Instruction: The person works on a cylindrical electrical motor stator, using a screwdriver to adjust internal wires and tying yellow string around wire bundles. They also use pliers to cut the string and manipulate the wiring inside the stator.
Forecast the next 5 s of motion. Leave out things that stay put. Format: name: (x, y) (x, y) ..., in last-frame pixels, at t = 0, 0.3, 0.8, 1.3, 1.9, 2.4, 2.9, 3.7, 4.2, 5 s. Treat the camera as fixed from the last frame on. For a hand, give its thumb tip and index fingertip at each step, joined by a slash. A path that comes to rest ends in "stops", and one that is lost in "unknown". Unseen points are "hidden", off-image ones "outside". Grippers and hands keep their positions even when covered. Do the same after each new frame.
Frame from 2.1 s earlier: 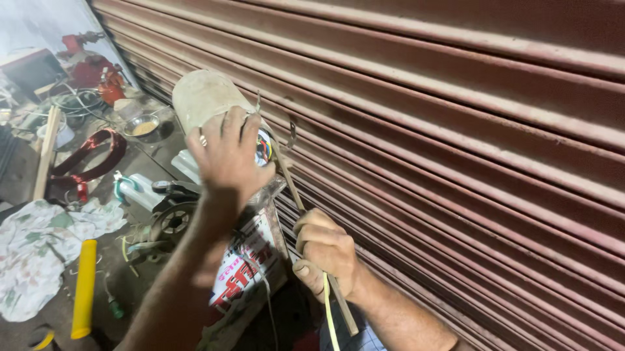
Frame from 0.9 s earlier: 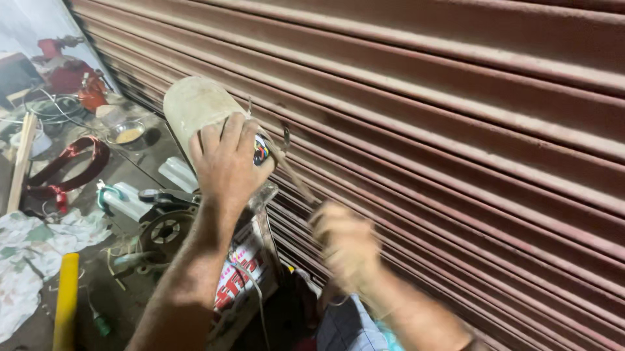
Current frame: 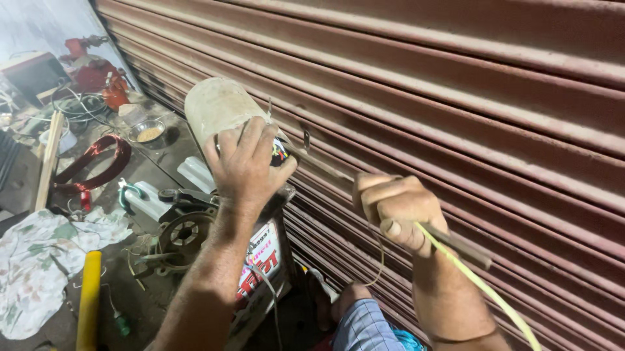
thin wooden stick: (376, 198) (334, 239) (320, 243) (369, 208) (331, 251) (335, 256) (330, 277) (297, 257) (298, 257) (315, 243)
yellow string: (435, 244) (376, 321) (340, 312) (428, 254) (350, 319) (383, 333) outside (359, 332) (361, 315) (380, 295)
left hand: (291, 159)/(271, 128) (280, 162)/(263, 129) (277, 153)/(259, 124) (285, 165)/(254, 133) (278, 174)/(253, 130) (322, 214)/(322, 208) (313, 248)/(317, 240) (247, 182)/(240, 139) (232, 170)/(222, 132) (238, 164)/(227, 127)
right hand: (391, 231)/(400, 234) (342, 295)/(347, 293) (312, 271)/(319, 278) (388, 230)/(381, 240) (322, 291)/(320, 283) (364, 313)/(334, 296) (328, 321)/(329, 293) (310, 330)/(303, 288) (312, 312)/(307, 279) (336, 296)/(324, 263)

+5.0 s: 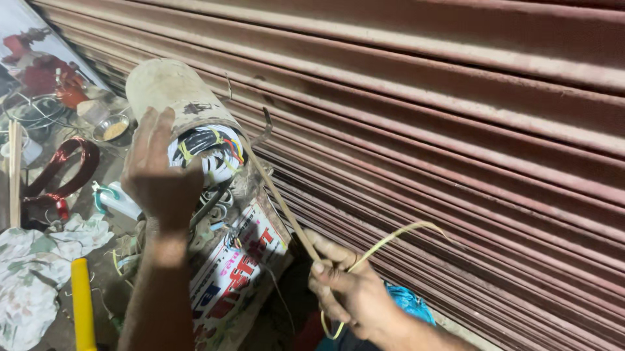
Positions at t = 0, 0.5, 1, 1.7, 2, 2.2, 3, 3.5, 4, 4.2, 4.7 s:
thin wooden stick: (291, 219) (314, 196) (294, 212) (300, 205) (299, 207) (302, 206) (305, 199) (320, 182) (307, 196) (302, 196) (324, 181)
yellow string: (361, 260) (385, 210) (357, 249) (366, 242) (366, 245) (369, 243) (370, 225) (385, 205) (371, 219) (367, 230) (393, 202)
left hand: (193, 151)/(168, 113) (191, 154)/(172, 111) (197, 154)/(171, 112) (248, 140)/(218, 106) (244, 142)/(222, 113) (249, 139)/(212, 102) (242, 130)/(207, 94) (249, 128)/(217, 95) (246, 127)/(206, 95) stops
right hand: (318, 269)/(303, 237) (351, 233)/(332, 206) (313, 257)/(304, 225) (331, 251)/(313, 219) (326, 251)/(306, 214) (331, 261)/(314, 217) (332, 243)/(316, 208) (360, 230)/(341, 192) (333, 241)/(317, 201) (333, 253)/(316, 209) (374, 231)/(349, 197)

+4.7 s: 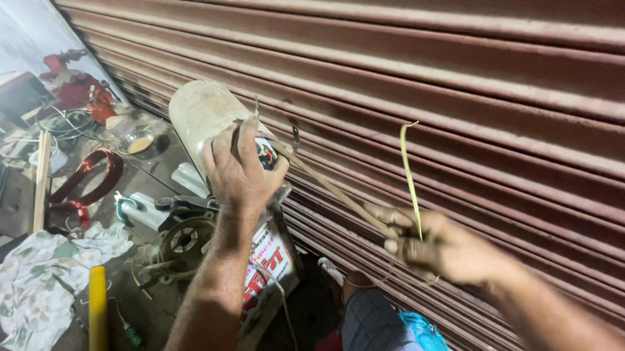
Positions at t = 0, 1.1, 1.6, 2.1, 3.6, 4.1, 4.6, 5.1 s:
thin wooden stick: (350, 203) (342, 217) (332, 225) (321, 221) (301, 232) (349, 177) (312, 231) (332, 191)
yellow string: (418, 224) (417, 270) (386, 290) (365, 282) (330, 304) (440, 205) (355, 314) (408, 240)
left hand: (281, 148)/(253, 118) (271, 156)/(227, 113) (257, 144)/(251, 125) (267, 142)/(256, 128) (263, 130)/(234, 102) (272, 135)/(237, 111) (277, 133)/(225, 105) (283, 140)/(239, 113)
right hand: (400, 252)/(374, 219) (340, 233)/(335, 242) (331, 256)/(338, 258) (292, 244)/(311, 248) (269, 254)/(278, 241) (338, 215)/(356, 215) (301, 277)/(316, 261) (316, 222)/(332, 218)

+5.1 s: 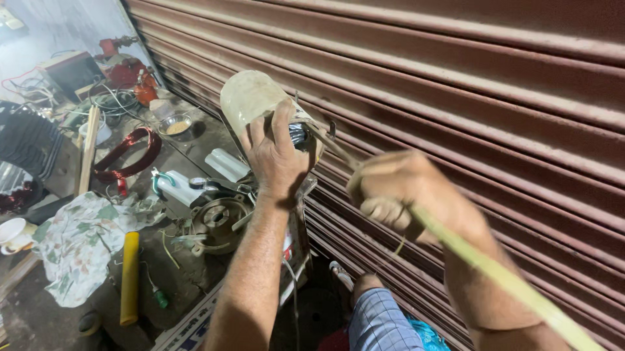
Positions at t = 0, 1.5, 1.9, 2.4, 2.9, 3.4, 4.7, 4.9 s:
thin wooden stick: (371, 180) (387, 233) (362, 244) (344, 279) (248, 291) (145, 253) (169, 239) (169, 239)
yellow string: (439, 232) (449, 318) (441, 323) (412, 284) (330, 232) (378, 272) (367, 236) (295, 276)
green-handled screwdriver: (158, 295) (158, 295) (158, 295) (158, 295) (158, 295) hidden (261, 293) hidden
left hand: (322, 133)/(289, 102) (270, 187)/(233, 163) (269, 168)/(244, 146) (279, 288)/(277, 271) (264, 336)/(271, 337) (154, 240)/(121, 234) (255, 281)/(249, 258) (296, 276)/(283, 249)
right hand: (354, 205)/(366, 207) (406, 287)/(387, 290) (382, 304)/(369, 304) (347, 292)/(344, 312) (306, 296)/(304, 293) (348, 311)/(351, 322) (312, 269)/(314, 265) (314, 270)/(309, 262)

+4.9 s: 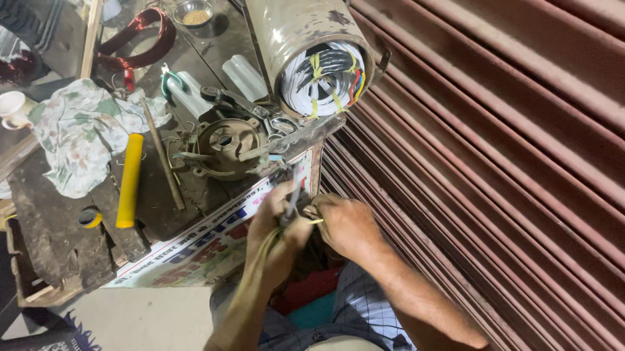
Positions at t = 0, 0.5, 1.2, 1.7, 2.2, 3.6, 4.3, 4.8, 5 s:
yellow string: (303, 222) (297, 210) (300, 217) (441, 191) (388, 224) (202, 221) (159, 230) (161, 254) (146, 250)
left hand: (304, 227)/(295, 194) (276, 190)/(295, 183) (308, 193)/(319, 195) (238, 226)/(240, 221) (208, 279)/(211, 277) (203, 325)/(203, 325) outside outside outside
right hand: (324, 218)/(320, 209) (306, 229)/(300, 210) (325, 197)/(324, 195) (434, 215)/(427, 221) (382, 242)/(381, 248) (196, 245)/(204, 244) (172, 219)/(174, 215) (183, 236)/(182, 227) (167, 239)/(167, 230)

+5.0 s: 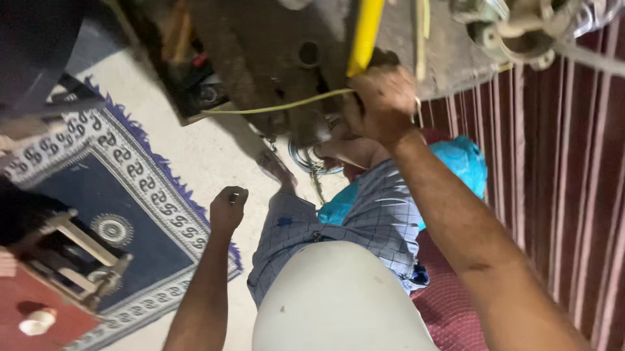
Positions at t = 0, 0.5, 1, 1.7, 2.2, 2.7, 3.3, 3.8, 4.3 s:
yellow string: (317, 98) (330, 85) (359, 133) (389, 180) (391, 189) (394, 198) (394, 183) (400, 183) hidden
green-handled screwdriver: (272, 146) (272, 146) (272, 146) (272, 146) (283, 145) (296, 143) (304, 218) (383, 155) (392, 141)
left hand: (253, 182)/(246, 182) (283, 201)/(274, 194) (240, 251)/(233, 247) (282, 157)/(273, 154) (290, 142)/(279, 133) (305, 140)/(305, 141) (322, 224)/(319, 212) (396, 167)/(408, 148) (407, 154)/(420, 140)
right hand: (346, 92)/(354, 82) (339, 88)/(346, 76) (370, 154)/(382, 145) (394, 203)/(401, 203) unknown

